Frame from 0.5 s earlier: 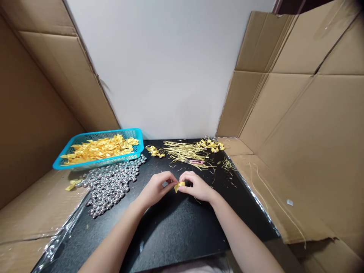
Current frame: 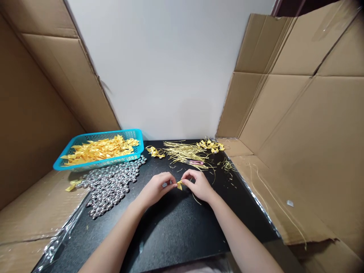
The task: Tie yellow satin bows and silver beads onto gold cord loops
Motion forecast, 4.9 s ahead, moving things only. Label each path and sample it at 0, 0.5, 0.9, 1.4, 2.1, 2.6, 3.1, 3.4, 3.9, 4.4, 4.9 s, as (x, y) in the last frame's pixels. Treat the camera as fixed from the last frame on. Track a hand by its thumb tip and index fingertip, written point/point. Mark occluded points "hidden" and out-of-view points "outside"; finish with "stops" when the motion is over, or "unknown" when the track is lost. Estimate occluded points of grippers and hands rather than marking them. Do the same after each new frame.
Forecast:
yellow satin bow: (179, 185) (178, 185) (179, 184) (179, 185) (181, 185) (181, 184) (179, 185) (178, 189) (178, 197) stops
left hand: (176, 185)/(174, 188) (176, 182)/(176, 186) (177, 185)/(176, 188) (177, 184)/(177, 186) (180, 183)/(176, 189) (180, 186)/(175, 192) (179, 190)/(174, 194) (180, 192)/(175, 196) (179, 195)/(175, 198) stops
right hand: (182, 180)/(181, 182) (182, 182)/(181, 185) (183, 183)/(180, 187) (182, 183)/(179, 187) (182, 180)/(181, 183) (181, 182)/(178, 181) (181, 186)/(180, 188) (179, 188)/(180, 190) (181, 195)/(182, 197) (180, 199)/(182, 198) (177, 200)/(181, 198)

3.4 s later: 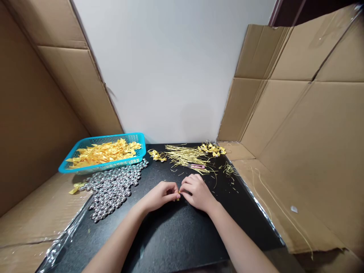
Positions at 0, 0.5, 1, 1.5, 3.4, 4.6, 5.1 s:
yellow satin bow: (179, 193) (179, 201) (179, 203) (178, 203) (182, 195) (184, 200) (182, 198)
right hand: (181, 192)/(181, 195) (182, 199)/(183, 201) (181, 203)/(183, 202) (178, 204)/(183, 202) unknown

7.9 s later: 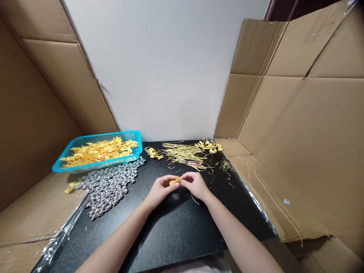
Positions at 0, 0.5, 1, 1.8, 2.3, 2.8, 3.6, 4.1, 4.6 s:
yellow satin bow: (175, 182) (175, 182) (176, 177) (176, 177) (175, 176) (175, 175) (172, 172) (172, 172) (176, 174)
gold cord: (193, 198) (193, 198) (193, 198) hidden hidden hidden (188, 186) (187, 185) (181, 174)
right hand: (176, 182)/(178, 183) (175, 184)/(173, 180) (178, 177)/(177, 174) (173, 180)/(174, 184) (174, 182)/(176, 182) (177, 173)/(174, 174) (185, 178)/(185, 179) (190, 174)/(187, 178) (182, 166)/(184, 168)

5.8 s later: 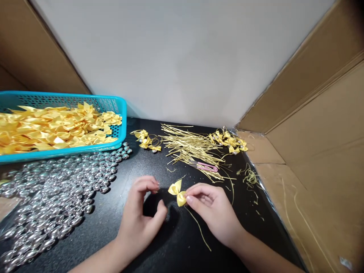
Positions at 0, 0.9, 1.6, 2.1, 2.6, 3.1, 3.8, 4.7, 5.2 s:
yellow satin bow: (178, 193) (176, 195) (176, 198) (176, 199) (177, 202) (177, 203) (175, 204) (177, 202) (178, 202)
gold cord: (198, 225) hidden hidden hidden (178, 213) (177, 216) (177, 211) stops
left hand: (163, 199)/(160, 191) (178, 197)/(174, 199) (178, 200)/(169, 207) (174, 205)/(171, 211) (170, 210)/(174, 217) unknown
right hand: (183, 199)/(183, 200) (179, 207)/(182, 213) (178, 211)/(182, 216) (177, 210)/(181, 214) (178, 215)/(182, 219) (174, 218)/(179, 224) (178, 217)/(180, 226) (177, 219)/(180, 227) (177, 220)/(180, 227)

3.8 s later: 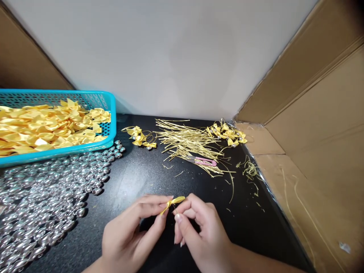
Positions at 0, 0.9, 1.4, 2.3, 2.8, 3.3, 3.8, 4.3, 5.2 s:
yellow satin bow: (172, 203) (174, 200) (175, 200) (174, 201) (175, 201) (175, 201) (175, 201) (175, 202) (179, 209)
gold cord: (174, 209) (174, 210) (175, 209) (175, 210) (175, 210) (175, 210) (176, 210) (176, 211) (204, 227)
left hand: (161, 216)/(168, 214) (164, 213)/(167, 214) (165, 213)/(166, 216) (167, 217)/(168, 218) (166, 216)/(167, 219) (167, 217)/(168, 219) (168, 218)/(169, 219) (170, 218)/(170, 221) (172, 215)/(174, 223)
right hand: (175, 215)/(178, 225) (175, 218)/(178, 226) (175, 219)/(178, 226) (174, 219)/(177, 223) (172, 218)/(178, 223) (172, 218)/(177, 223) (172, 218)/(178, 225) (171, 217)/(177, 224) (172, 209)/(172, 206)

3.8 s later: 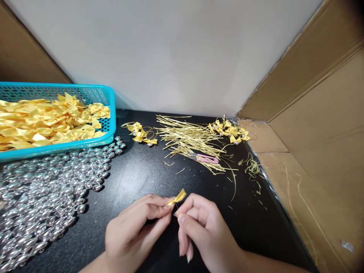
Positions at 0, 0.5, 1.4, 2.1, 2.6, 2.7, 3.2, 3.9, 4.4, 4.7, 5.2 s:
yellow satin bow: (177, 199) (177, 200) (180, 207) (191, 211) (173, 188) (168, 184) (162, 181) stops
gold cord: (177, 208) (177, 209) (207, 225) (212, 185) (201, 186) (191, 189) (178, 204) (175, 209) (178, 209) (181, 216) hidden
silver bead: hidden hidden hidden hidden hidden hidden hidden (168, 198) (172, 199) (176, 204) (184, 210)
left hand: (169, 216)/(170, 217) (171, 216)/(172, 219) (173, 213)/(176, 221) (181, 216)/(182, 227) (167, 201)/(172, 202) (164, 199)/(168, 199) (97, 192)/(90, 195) (167, 206)/(170, 193) (170, 213)/(169, 192) (177, 217)/(174, 198) (185, 218)/(184, 206)
right hand: (174, 215)/(180, 222) (173, 215)/(179, 222) (173, 207)/(174, 204) (241, 139)/(237, 141) (226, 156)/(221, 154) (212, 168)/(209, 165) (193, 191)/(190, 186) (172, 223)/(170, 225) (175, 224)/(169, 229) (176, 225)/(175, 228) (184, 220)/(182, 201)

